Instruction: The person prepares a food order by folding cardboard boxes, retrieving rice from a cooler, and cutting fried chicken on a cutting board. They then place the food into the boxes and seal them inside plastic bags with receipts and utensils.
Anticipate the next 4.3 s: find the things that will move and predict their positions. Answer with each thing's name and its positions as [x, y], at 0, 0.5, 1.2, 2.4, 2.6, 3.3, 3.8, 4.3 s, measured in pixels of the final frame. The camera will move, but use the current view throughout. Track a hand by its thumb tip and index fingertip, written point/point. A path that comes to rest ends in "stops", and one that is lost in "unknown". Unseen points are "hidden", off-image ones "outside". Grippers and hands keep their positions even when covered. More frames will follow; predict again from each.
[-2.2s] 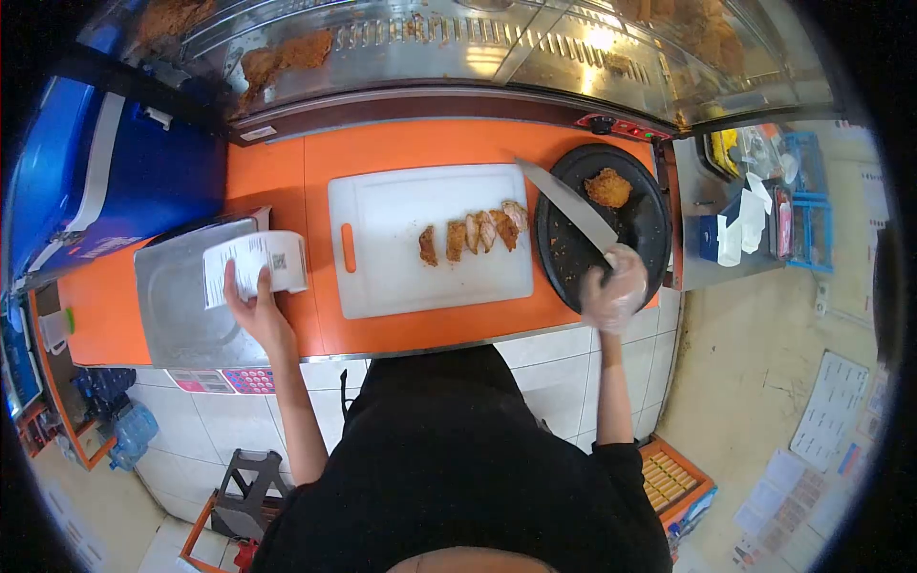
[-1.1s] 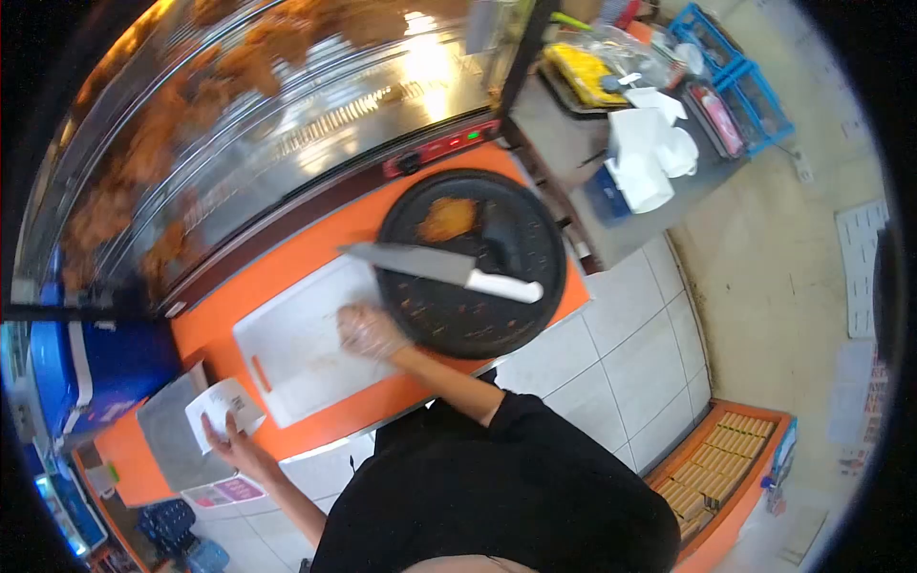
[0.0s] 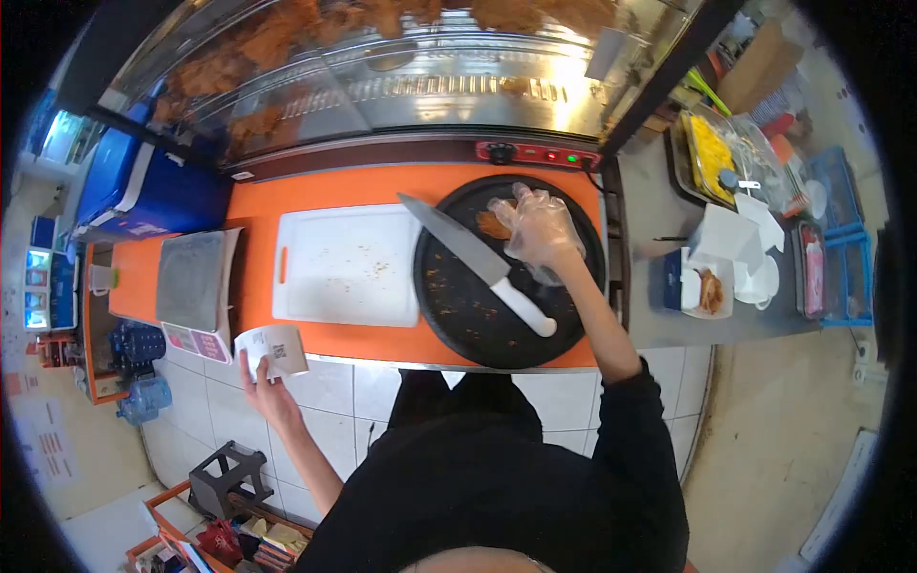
printed paper receipt: [271, 351] [212, 290] [324, 159] [379, 183] [388, 172] [367, 153] [372, 181] [203, 224]
white-handled kitchen knife: [480, 262] [480, 262] [362, 298] [371, 302] [376, 288] [373, 285] [358, 286] [333, 237]
fried chicken cutlet: [496, 222] [342, 281] [346, 271] stops
left hand: [262, 358]/[241, 348] [214, 292]/[204, 280] [331, 206]/[330, 167] [372, 225]/[385, 191] [375, 216]/[389, 183] [361, 208]/[367, 163] [375, 223]/[381, 191] [209, 226]/[184, 218]
right hand: [523, 227]/[514, 208] [339, 274]/[328, 260] [348, 326]/[354, 330] [353, 326]/[359, 338] [356, 323]/[360, 336] [354, 317]/[360, 329] [340, 313]/[344, 326] [339, 251]/[343, 238]

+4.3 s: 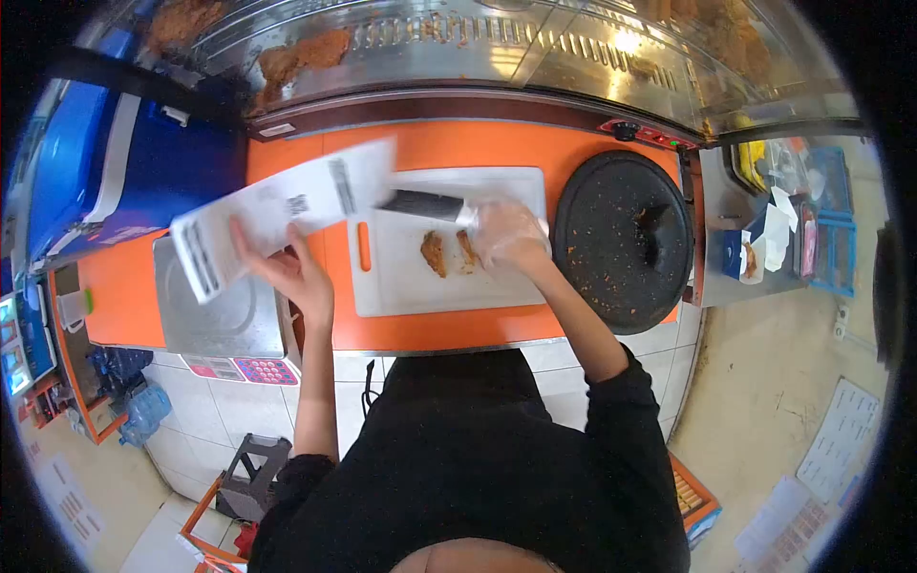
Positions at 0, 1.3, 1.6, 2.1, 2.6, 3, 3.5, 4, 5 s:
printed paper receipt: [284, 215] [289, 238] [295, 315] [360, 254] [739, 309] [802, 335] [822, 268] [821, 247] [823, 247]
fried chicken cutlet: [456, 252] [456, 252] [456, 252] [437, 239] [698, 344] [788, 301] [772, 239] [771, 247] [771, 247]
left hand: [296, 217]/[240, 209] [320, 243]/[276, 222] [307, 312]/[271, 296] [387, 283]/[346, 230] [727, 340]/[749, 280] [792, 354]/[812, 308] [816, 291]/[826, 250] [819, 264]/[821, 237] [826, 258]/[824, 241]
right hand: [482, 232]/[478, 214] [485, 208]/[484, 197] [494, 236]/[513, 214] [433, 250]/[432, 223] [734, 335]/[718, 328] [807, 296]/[802, 295] [786, 242]/[786, 236] [828, 243]/[827, 241] [838, 235]/[840, 230]

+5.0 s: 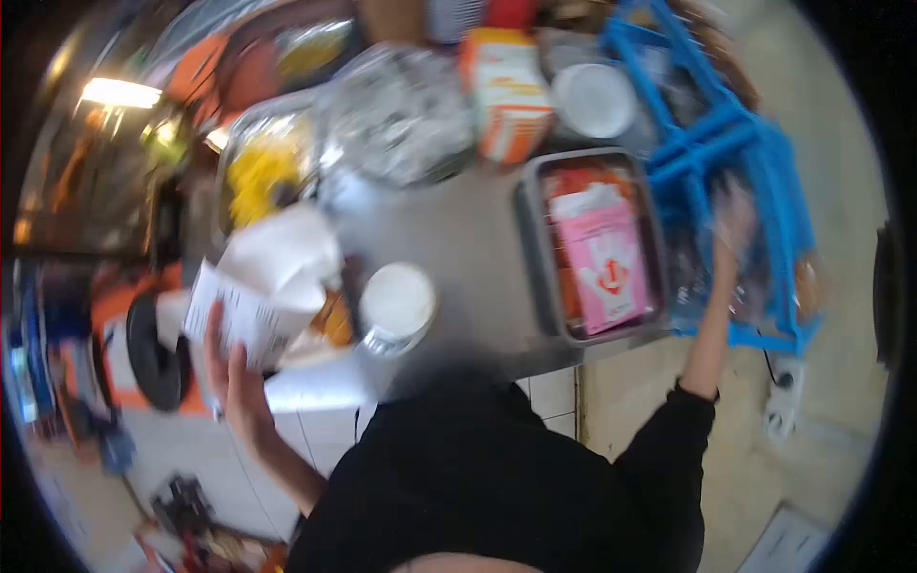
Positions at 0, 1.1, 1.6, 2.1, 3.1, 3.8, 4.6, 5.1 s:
printed paper receipt: [241, 315] [181, 461] [242, 344] [483, 184] [257, 442] [350, 376] [490, 309] [491, 310]
black pen: hidden hidden hidden hidden hidden [261, 132] [490, 312] [493, 312]
left hand: [239, 344]/[214, 304] [172, 475]/[159, 463] [339, 376]/[251, 338] [514, 210]/[498, 172] [249, 460]/[214, 467] [339, 427]/[321, 363] [487, 328]/[476, 266] [487, 328]/[475, 266]
right hand: [715, 186]/[722, 172] [211, 377]/[211, 367] [296, 349]/[301, 295] [540, 256]/[553, 230] [200, 274]/[195, 270] [221, 167]/[218, 152] [497, 313]/[494, 301] [502, 316]/[497, 304]

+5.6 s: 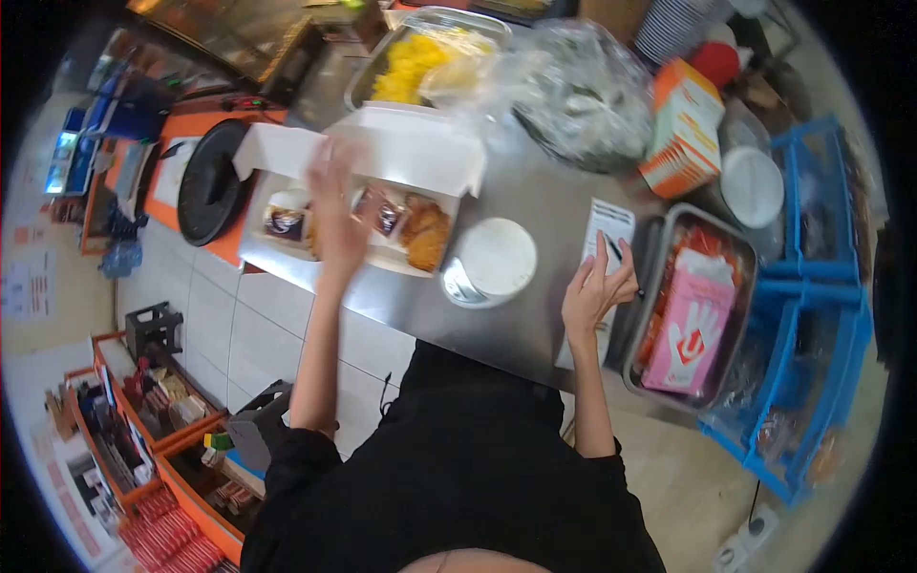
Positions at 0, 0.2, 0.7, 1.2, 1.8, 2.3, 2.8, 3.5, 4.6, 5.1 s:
printed paper receipt: [599, 279] [599, 279] [599, 279] [599, 279] [599, 279] [599, 279] [599, 279] [599, 279] [310, 173] [202, 197]
orange Mang Katsu cardboard box: [405, 212] [405, 212] [405, 212] [405, 212] [405, 212] [386, 201] [394, 219] [385, 245] [367, 235] [215, 223]
left hand: [381, 188]/[354, 143] [257, 156]/[235, 128] [228, 218]/[227, 211] [234, 247]/[237, 218] [298, 142]/[300, 127] [324, 144]/[322, 140] [329, 211]/[325, 206] [330, 260]/[345, 224] [212, 187]/[239, 172] [162, 208]/[174, 198]
right hand: [584, 255]/[594, 229] [376, 195]/[380, 172] [287, 200]/[284, 181] [269, 248]/[273, 209] [293, 238]/[278, 214] [367, 182]/[381, 164] [425, 244]/[442, 229] [394, 296]/[415, 255] [353, 276]/[350, 204] [224, 252]/[205, 196]

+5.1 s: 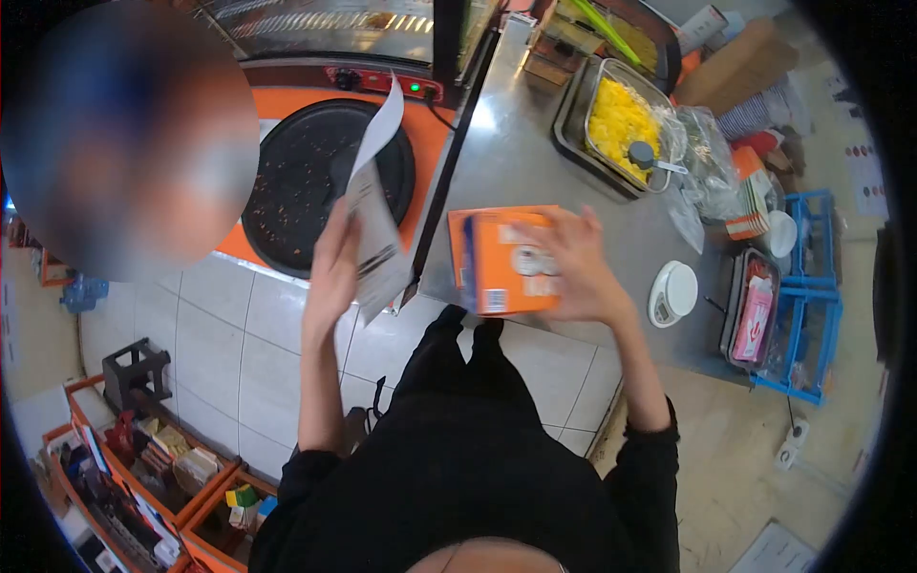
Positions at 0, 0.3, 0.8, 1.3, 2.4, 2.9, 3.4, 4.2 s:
printed paper receipt: [375, 208] [419, 209] [516, 486] outside outside stops
orange Mang Katsu cardboard box: [461, 255] [487, 289] hidden hidden outside stops
orange Mang Katsu cardboard box: [516, 261] [486, 246] [574, 402] outside outside outside stops
left hand: [363, 219]/[371, 203] [410, 235]/[422, 228] unknown
right hand: [539, 300]/[525, 221] [519, 248]/[545, 194] [616, 449]/[626, 425] outside outside outside outside outside

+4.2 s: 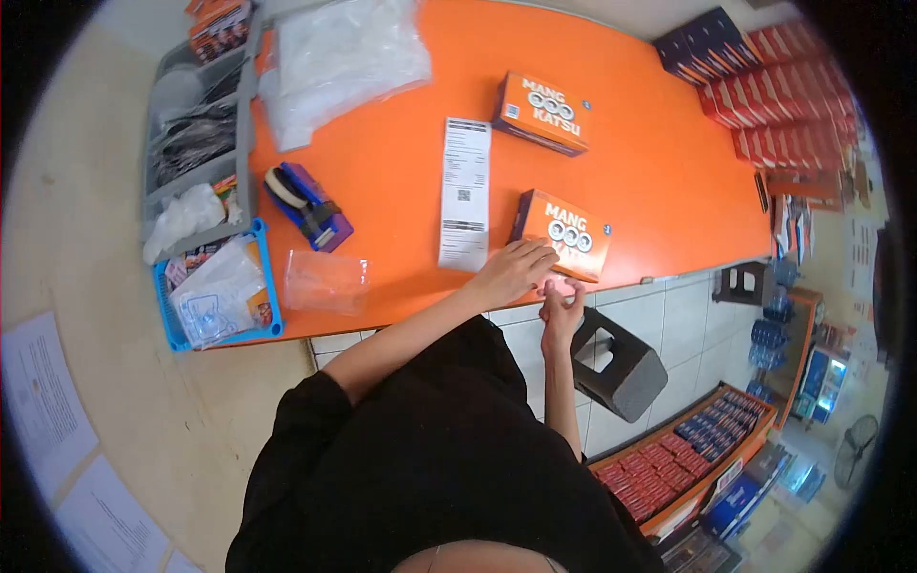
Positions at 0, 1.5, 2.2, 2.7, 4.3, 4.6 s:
pack of plastic bags: [344, 60] [344, 60] [344, 60] [344, 60] [346, 48] [343, 33]
left hand: [536, 271]/[547, 252] [323, 250]/[306, 230] [531, 131]/[536, 114] [525, 122]/[544, 103] [376, 75]/[376, 56] [358, 40]/[353, 34]
right hand: [546, 279]/[559, 276] [324, 251]/[329, 249] [552, 135]/[580, 133] [550, 141]/[577, 131] [369, 34]/[365, 25] [361, 78]/[363, 74]

